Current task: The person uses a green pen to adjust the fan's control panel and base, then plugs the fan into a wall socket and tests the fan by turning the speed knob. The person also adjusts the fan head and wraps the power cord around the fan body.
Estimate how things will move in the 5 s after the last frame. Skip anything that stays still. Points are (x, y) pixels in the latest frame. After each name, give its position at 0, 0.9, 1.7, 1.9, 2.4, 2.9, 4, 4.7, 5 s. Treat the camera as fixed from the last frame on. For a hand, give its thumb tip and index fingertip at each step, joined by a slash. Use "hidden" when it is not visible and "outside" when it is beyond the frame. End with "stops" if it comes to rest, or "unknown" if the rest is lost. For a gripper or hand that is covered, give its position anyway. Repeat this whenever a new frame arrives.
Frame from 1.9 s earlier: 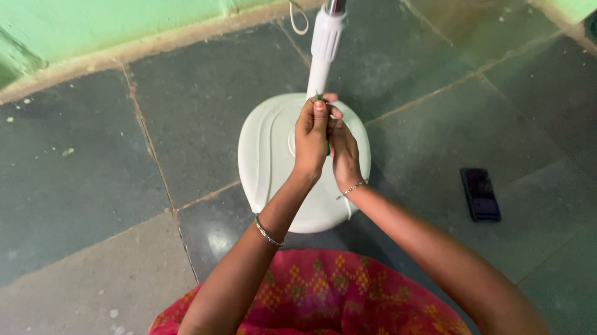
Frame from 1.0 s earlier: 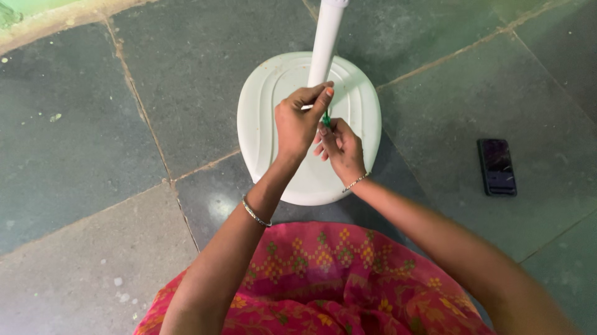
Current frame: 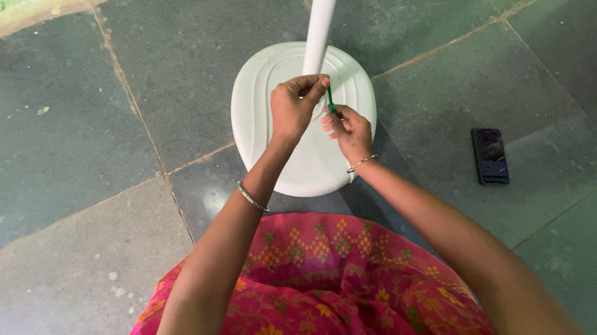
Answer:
green pen: (331, 102) (345, 97) (316, 103) (322, 93) (347, 30) (345, 25) (319, 22) outside outside
left hand: (325, 84)/(321, 79) (287, 165)/(289, 132) (288, 156)/(290, 123) (295, 150)/(290, 121) (321, 89)/(308, 59) (316, 74)/(303, 48) (313, 30)/(317, 27) outside outside
right hand: (327, 113)/(325, 109) (344, 103)/(345, 93) (322, 108)/(319, 100) (329, 99)/(325, 88) (358, 47)/(359, 23) (354, 40)/(353, 22) (321, 48)/(319, 29) outside outside

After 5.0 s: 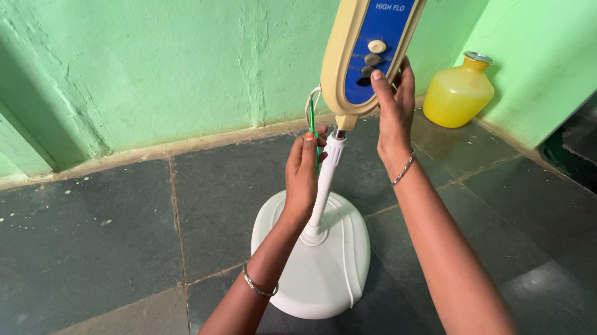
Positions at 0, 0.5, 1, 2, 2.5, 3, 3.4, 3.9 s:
green pen: (313, 135) (327, 124) (321, 133) (315, 126) (314, 133) (314, 137) (335, 134) (399, 91)
left hand: (309, 136)/(326, 131) (325, 137)/(335, 141) (318, 139)/(330, 145) (312, 133)/(326, 141) (310, 141)/(323, 147) (310, 144)/(324, 147) (330, 147)/(337, 150) (337, 160)/(334, 138)
right hand: (377, 74)/(393, 49) (383, 62)/(399, 36) (384, 41)/(397, 28) (375, 80)/(410, 53) (342, 117)/(364, 77) (342, 104)/(353, 65) (331, 153)/(325, 137) (393, 99)/(395, 95)

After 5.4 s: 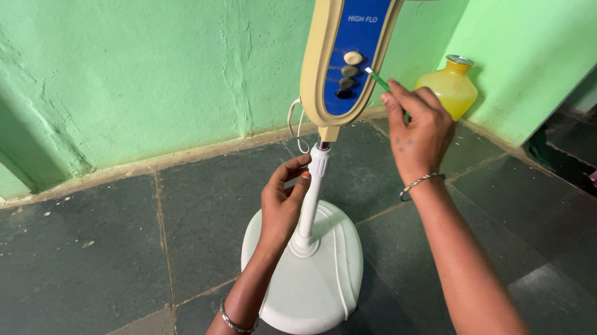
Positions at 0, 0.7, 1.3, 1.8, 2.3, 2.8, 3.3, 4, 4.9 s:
green pen: (386, 88) (384, 87) (385, 86) (382, 102) (358, 145) (347, 189) (343, 241) (337, 304) (330, 292)
white pedestal fan: (319, 160) (319, 160) (319, 160) (319, 160) (319, 160) (319, 160) (319, 160) (297, 217) (290, 229)
left hand: (307, 175)/(306, 158) (307, 176)/(308, 159) (308, 176)/(308, 160) (306, 174)/(307, 158) (303, 177)/(302, 161) (300, 194)/(300, 181) (291, 254)/(287, 237) outside/(294, 300) (286, 330)/(291, 292)
right hand: (384, 96)/(393, 81) (381, 96)/(389, 82) (382, 95)/(390, 79) (376, 106)/(384, 91) (349, 147)/(354, 136) (338, 189)/(352, 201) (346, 266)/(342, 248) (329, 333)/(332, 301) (329, 322)/(323, 289)

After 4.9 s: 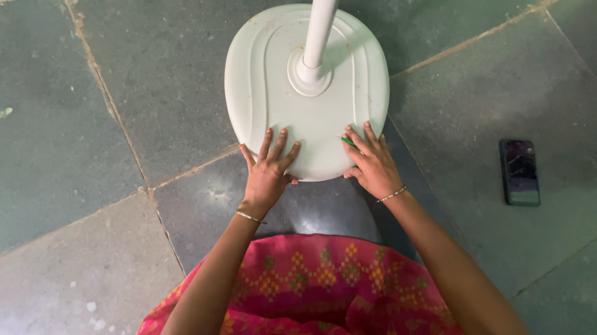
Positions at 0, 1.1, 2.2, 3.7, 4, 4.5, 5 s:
green pen: (352, 144) (367, 134) (256, 145) (263, 128) (283, 111) (293, 85) (287, 85)
white pedestal fan: (309, 76) (305, 245) (269, 112) outside outside outside outside
left hand: (294, 183)/(301, 144) (327, 161)/(311, 130) (262, 149)/(256, 134) (266, 132)/(264, 125) (283, 116)/(283, 108) (293, 91)/(291, 87) (290, 89)/(292, 90)
right hand: (346, 176)/(343, 141) (345, 142)/(363, 116) (332, 165)/(324, 139) (324, 94)/(318, 68) (323, 89)/(319, 62) (324, 78)/(320, 53) (327, 89)/(323, 57)

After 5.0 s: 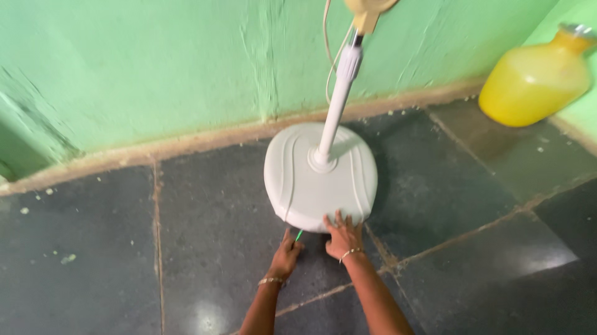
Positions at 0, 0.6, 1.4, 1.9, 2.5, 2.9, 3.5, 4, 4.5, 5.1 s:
green pen: (298, 237) (302, 252) hidden hidden hidden hidden hidden hidden hidden hidden
white pedestal fan: (327, 140) outside stops
left hand: (300, 241)/(301, 241) (306, 242)/(317, 238) unknown
right hand: (332, 243)/(327, 217) (324, 261)/(330, 263) unknown

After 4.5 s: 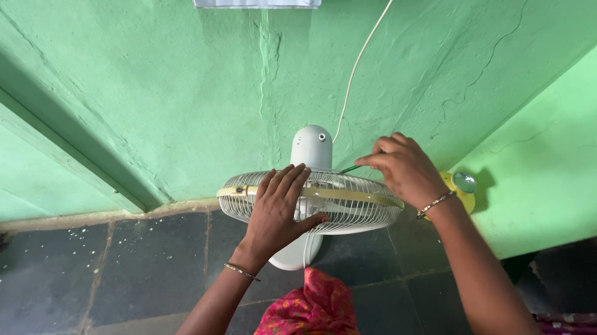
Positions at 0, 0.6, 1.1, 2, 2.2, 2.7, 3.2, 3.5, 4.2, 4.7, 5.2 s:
green pen: (351, 168) (344, 167) (355, 165) outside outside outside outside outside outside outside outside
left hand: (327, 220)/(306, 169) (327, 220)/(308, 168) (327, 216)/(308, 166) (431, 6)/outside outside outside outside outside (391, 28)/outside outside outside
right hand: (379, 168)/(360, 164) (367, 161)/(349, 163) (374, 177)/(360, 162) outside outside outside outside outside outside outside outside

